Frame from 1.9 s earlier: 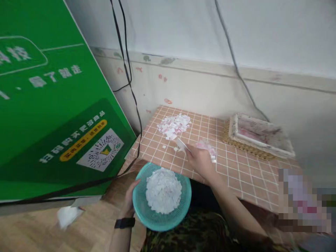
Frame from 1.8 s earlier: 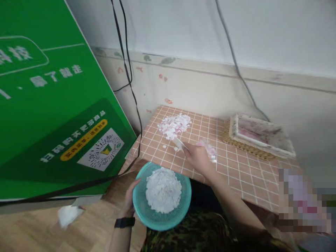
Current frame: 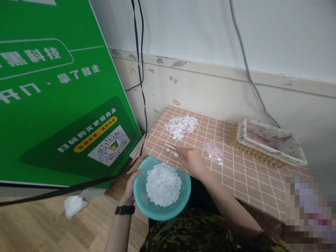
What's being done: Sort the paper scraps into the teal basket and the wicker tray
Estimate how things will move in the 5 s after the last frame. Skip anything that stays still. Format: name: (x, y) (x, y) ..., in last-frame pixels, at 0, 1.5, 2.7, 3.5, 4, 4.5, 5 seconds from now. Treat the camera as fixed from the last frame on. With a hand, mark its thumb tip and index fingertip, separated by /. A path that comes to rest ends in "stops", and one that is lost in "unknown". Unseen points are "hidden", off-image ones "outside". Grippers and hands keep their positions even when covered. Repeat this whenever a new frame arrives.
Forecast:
teal plastic basket: (162, 189) (178, 196) stops
white scraper card: (172, 148) (189, 134) (189, 133) (189, 138) (189, 139) (184, 139) (183, 146)
left hand: (143, 172)/(146, 172) (158, 180)/(162, 180) stops
right hand: (180, 152)/(174, 148) (195, 131)/(191, 131) (195, 131)/(191, 131) (195, 135)/(189, 133) (195, 137)/(189, 135) (190, 137)/(185, 135) (190, 145)/(184, 144)

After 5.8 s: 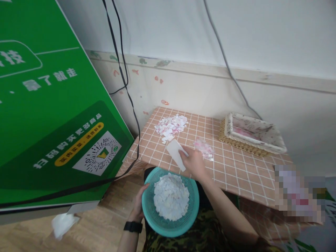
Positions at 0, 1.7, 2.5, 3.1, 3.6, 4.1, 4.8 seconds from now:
teal plastic basket: (171, 202) (163, 196) (162, 196) (169, 203) (174, 205) stops
white scraper card: (177, 154) (165, 143) (163, 157) (187, 132) (182, 139) (184, 136) (178, 140)
small clump of white paper scraps: (165, 140) (165, 152) (164, 167) hidden hidden hidden hidden
left hand: (150, 185)/(153, 185) (142, 190)/(145, 188) (139, 197)/(144, 189) (146, 206)/(150, 198) (152, 204)/(156, 199) (153, 201)/(157, 199) (152, 200)/(156, 199)
right hand: (181, 151)/(179, 147) (170, 141)/(165, 140) (170, 158)/(171, 160) (191, 130)/(191, 130) (186, 137)/(185, 138) (189, 133)/(189, 135) (184, 138)/(181, 138)

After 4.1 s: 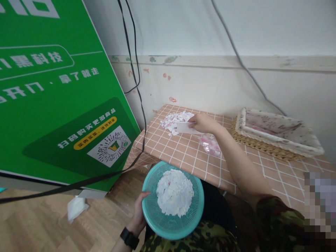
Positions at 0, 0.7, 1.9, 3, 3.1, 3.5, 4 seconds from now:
white scraper card: (187, 128) (181, 132) (188, 130) (180, 135) (178, 136) (191, 131) (189, 147)
right hand: (193, 125)/(192, 127) (187, 129)/(184, 130) (193, 128)/(191, 129) (184, 135)/(179, 135) (183, 137)/(177, 137) (194, 132)/(190, 132) (193, 143)/(193, 145)

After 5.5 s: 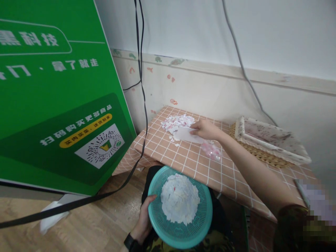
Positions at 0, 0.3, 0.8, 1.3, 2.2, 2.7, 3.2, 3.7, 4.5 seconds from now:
white scraper card: (188, 135) (186, 131) (187, 131) (192, 131) (188, 131) (193, 137) (193, 141) (191, 142) (196, 139)
small cluster of paper scraps: (174, 138) (174, 138) (178, 138) (181, 141) (181, 141) (182, 142) (182, 147) stops
right hand: (192, 133)/(195, 135) (192, 129)/(191, 130) (196, 128)/(192, 130) (198, 129)/(195, 130) (197, 130)/(194, 130) (200, 134)/(199, 136) (202, 139)/(198, 140) (200, 140)/(197, 141) (204, 138)/(205, 141)

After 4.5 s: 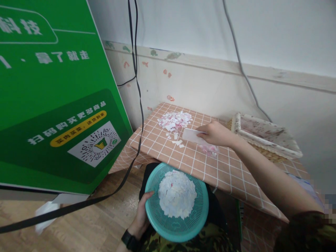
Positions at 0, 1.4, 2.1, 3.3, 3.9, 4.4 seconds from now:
white scraper card: (193, 136) (183, 131) (181, 132) (181, 133) (188, 129) (195, 151)
right hand: (200, 134)/(202, 138) (189, 127)/(193, 130) (188, 129)/(187, 130) (189, 130)/(189, 132) (197, 127)/(190, 125) (186, 131)/(188, 136)

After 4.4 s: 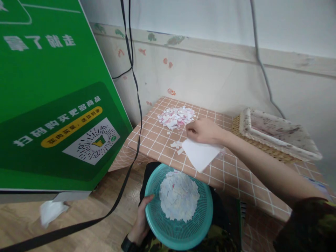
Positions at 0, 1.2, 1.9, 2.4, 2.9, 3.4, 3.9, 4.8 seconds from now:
white scraper card: (200, 153) (195, 164) (191, 161) (192, 159) (189, 157) (187, 155) (187, 160) (186, 162)
right hand: (190, 131)/(192, 136) (179, 144)/(172, 142) (175, 142)/(175, 143) (173, 137)/(177, 138) (169, 135)/(172, 140) (175, 133)/(168, 129) (173, 140)/(171, 139) (170, 140)/(169, 140)

